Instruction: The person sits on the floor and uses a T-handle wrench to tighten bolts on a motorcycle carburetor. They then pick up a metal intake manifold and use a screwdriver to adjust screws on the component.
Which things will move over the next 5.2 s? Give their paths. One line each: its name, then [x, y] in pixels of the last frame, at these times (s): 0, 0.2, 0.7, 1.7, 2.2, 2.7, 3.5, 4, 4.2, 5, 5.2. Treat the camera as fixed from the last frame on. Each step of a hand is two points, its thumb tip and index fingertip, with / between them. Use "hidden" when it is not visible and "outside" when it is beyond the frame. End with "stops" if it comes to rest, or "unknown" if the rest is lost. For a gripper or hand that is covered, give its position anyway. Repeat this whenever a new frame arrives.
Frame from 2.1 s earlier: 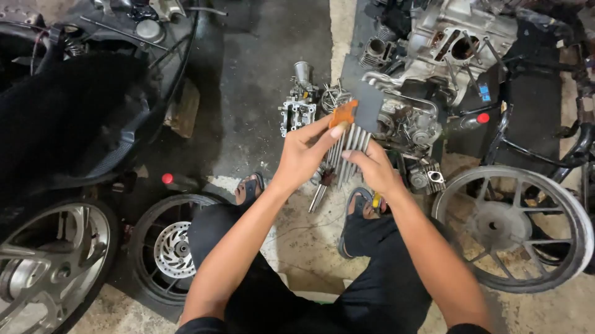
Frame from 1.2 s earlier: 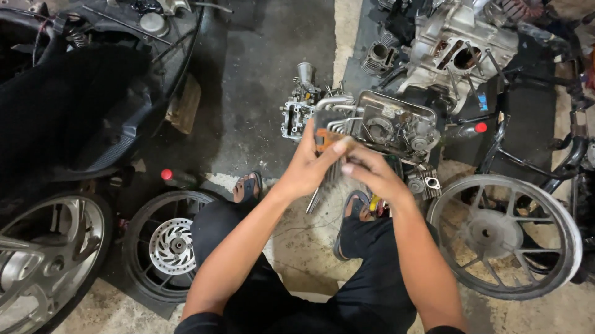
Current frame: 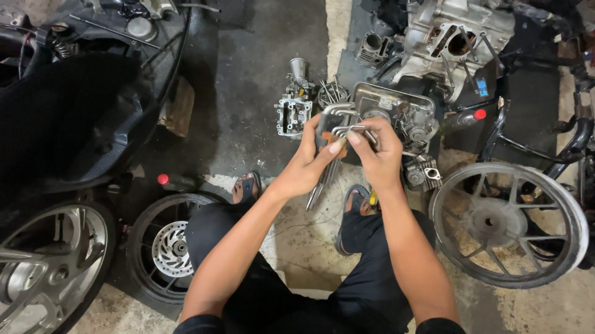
hex key set in orange and gray holder: [332, 142] [332, 143] [331, 142] [333, 148] [332, 147] [332, 144] [336, 145] [331, 145] [336, 148] [319, 147] [319, 148]
single long silver hex key: hidden hidden hidden hidden hidden hidden [361, 132] [361, 132] [360, 132] [342, 127] [342, 129]
left hand: [336, 144]/[332, 113] [335, 147]/[330, 114] [339, 146]/[334, 116] [349, 152]/[341, 128] [348, 153]/[336, 134] [348, 149]/[332, 131] [349, 155]/[339, 133] [345, 155]/[327, 136] [350, 159]/[339, 136] [331, 148]/[317, 132] [333, 152]/[318, 135]
right hand: [351, 131]/[357, 125] [351, 129]/[359, 132] [345, 125]/[349, 132] [360, 127]/[356, 133] [359, 123]/[357, 133] [360, 120]/[356, 129] [369, 118]/[364, 125] [362, 119]/[360, 127] [370, 118]/[366, 129] [395, 109]/[354, 126] [378, 114]/[356, 116]

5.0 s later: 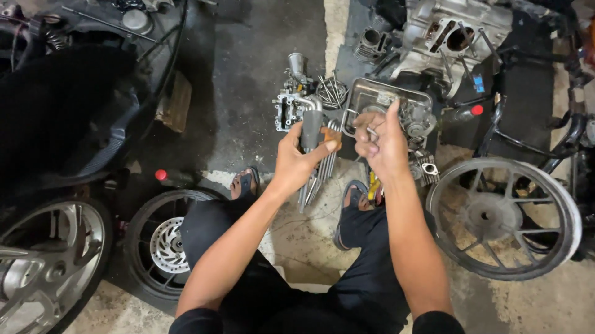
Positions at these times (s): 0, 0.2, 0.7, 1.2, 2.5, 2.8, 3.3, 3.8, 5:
hex key set in orange and gray holder: [321, 141] [321, 142] [321, 143] [329, 144] [339, 145] [343, 144] [345, 146] [343, 155] [319, 151]
single long silver hex key: [344, 122] [343, 123] hidden hidden [364, 129] [365, 130] [368, 132] [371, 134] [344, 140]
left hand: [333, 142]/[319, 126] [335, 146]/[320, 130] [338, 150]/[320, 134] [343, 154]/[324, 135] [350, 155]/[335, 132] [355, 158]/[338, 136] [342, 161]/[336, 143] [355, 164]/[347, 150] [329, 161]/[321, 137]
right hand: [397, 103]/[355, 120] [380, 108]/[357, 110] [347, 115]/[340, 124] [357, 114]/[350, 123] [377, 109]/[363, 118] [382, 108]/[369, 115] [383, 108]/[373, 121] [385, 106]/[371, 119] [387, 121]/[378, 98]

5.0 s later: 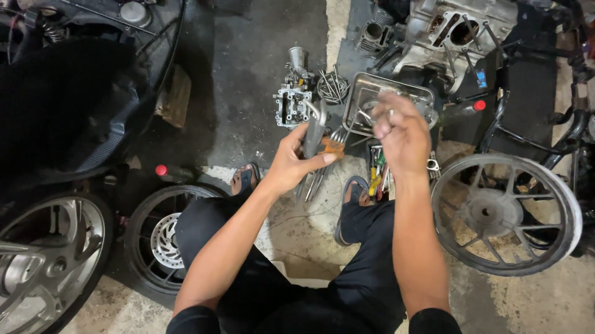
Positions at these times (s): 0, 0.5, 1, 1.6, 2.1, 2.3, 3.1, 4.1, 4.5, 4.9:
hex key set in orange and gray holder: [322, 147] [326, 149] [337, 159] [335, 160] [334, 176] [335, 176] [336, 176] [326, 167] [334, 165] [336, 167]
single long silver hex key: [348, 135] [354, 133] [363, 143] [363, 140] [362, 157] [363, 158] [364, 161] [352, 148] [366, 141] [361, 157]
left hand: [332, 157]/[324, 132] [336, 158]/[331, 137] [345, 164]/[345, 145] [345, 171]/[346, 143] [337, 187]/[343, 168] [334, 186]/[341, 170] [341, 185]/[350, 161] [330, 176]/[340, 153] [343, 170]/[349, 146] [344, 172]/[348, 151]
right hand: [391, 116]/[382, 92] [353, 140]/[351, 122] [375, 118]/[359, 135] [384, 121]/[365, 132] [379, 138]/[357, 146] [383, 144]/[359, 149] [384, 148]/[358, 153] [389, 145]/[360, 136] [361, 146]/[356, 132] [373, 137]/[357, 137]

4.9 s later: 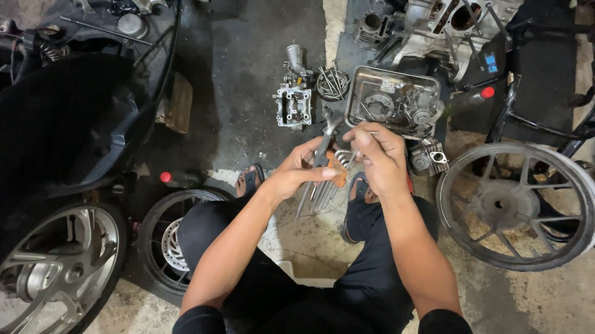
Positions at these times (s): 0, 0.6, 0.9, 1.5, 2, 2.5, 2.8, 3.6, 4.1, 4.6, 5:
hex key set in orange and gray holder: [328, 167] [327, 149] [330, 159] [330, 159] [334, 149] [333, 151] [335, 154] [335, 152] [339, 150] [341, 156] [346, 160]
single long silver hex key: [352, 156] [357, 133] [358, 136] [359, 132] [365, 130] [361, 129] [366, 125] [368, 125] [371, 123] [377, 125] [381, 126]
left hand: [336, 173]/[340, 150] [340, 157]/[329, 137] [339, 166]/[333, 143] [346, 161]/[342, 145] [346, 162]/[330, 140] [342, 163]/[329, 143] [348, 163]/[342, 150] [352, 163]/[336, 136] [350, 163]/[331, 139] [353, 166]/[338, 147] [355, 166]/[348, 155]
right hand: [363, 135]/[348, 136] [371, 109]/[352, 126] [373, 109]/[354, 127] [375, 103]/[358, 120] [377, 99]/[365, 114] [375, 94]/[365, 108] [383, 92]/[366, 108] [387, 89]/[369, 104] [394, 88]/[376, 102] [399, 87]/[380, 103] [406, 89]/[385, 101]

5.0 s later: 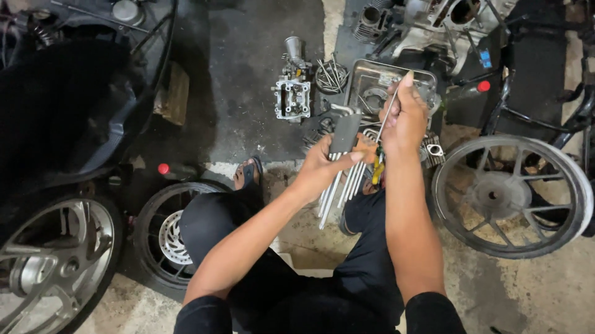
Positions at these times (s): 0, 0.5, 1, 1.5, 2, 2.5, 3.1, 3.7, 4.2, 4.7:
hex key set in orange and gray holder: [352, 148] [353, 143] [359, 151] [339, 152] [344, 147] [345, 161] [342, 156] [343, 143] [357, 163] [342, 163]
single long silver hex key: [387, 115] [389, 114] [393, 115] [368, 124] [376, 123] [377, 128] [378, 123] [375, 123] [394, 124] [421, 119]
left hand: [364, 153]/[356, 143] [368, 156]/[350, 135] [355, 154]/[354, 156] [361, 158]/[350, 148] [365, 157]/[348, 144] [358, 159]/[354, 157] [357, 157]/[351, 151] [356, 160]/[328, 157] [366, 160]/[362, 158] [368, 171]/[355, 160]
right hand: [412, 77]/[390, 90] [418, 76]/[396, 90] [420, 75]/[397, 88] [381, 87]/[368, 100] [394, 86]/[385, 95] [401, 83]/[383, 95] [404, 80]/[387, 94] [401, 85]/[390, 99] [423, 81]/[404, 92] [457, 78]/[442, 90]

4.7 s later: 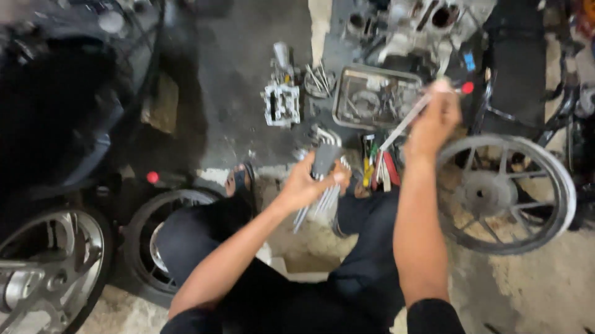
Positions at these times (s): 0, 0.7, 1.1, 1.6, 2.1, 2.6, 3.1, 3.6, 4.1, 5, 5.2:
hex key set in orange and gray holder: [327, 169] [323, 136] hidden [287, 142] hidden [344, 140] [338, 141] [342, 130] [326, 154] stops
single long silver hex key: [403, 123] [371, 130] [357, 135] [355, 134] [330, 152] [348, 176] [332, 180] [333, 177] [322, 171] [329, 135] [330, 129]
hex key set in red holder: hidden hidden hidden [313, 162] [313, 162] [313, 162] [313, 162] [312, 147] [316, 144] [306, 101] [299, 94]
left hand: [353, 177]/[341, 166] [312, 161]/[327, 156] [302, 170]/[333, 139] [287, 159]/[303, 147] [321, 148]/[332, 137] [315, 167]/[308, 163] [309, 184]/[302, 184] [311, 172]/[302, 161] [316, 170]/[312, 162] [322, 126]/[309, 118] [319, 119]/[308, 107]
right hand: [436, 83]/[421, 95] [379, 94]/[368, 108] [354, 108]/[346, 120] [330, 139]/[323, 143] [294, 166]/[298, 161] [332, 152]/[338, 150] [331, 154]/[335, 156] [335, 148]/[336, 153] [320, 141]/[324, 150] [302, 106]/[301, 113] [304, 100]/[307, 115]

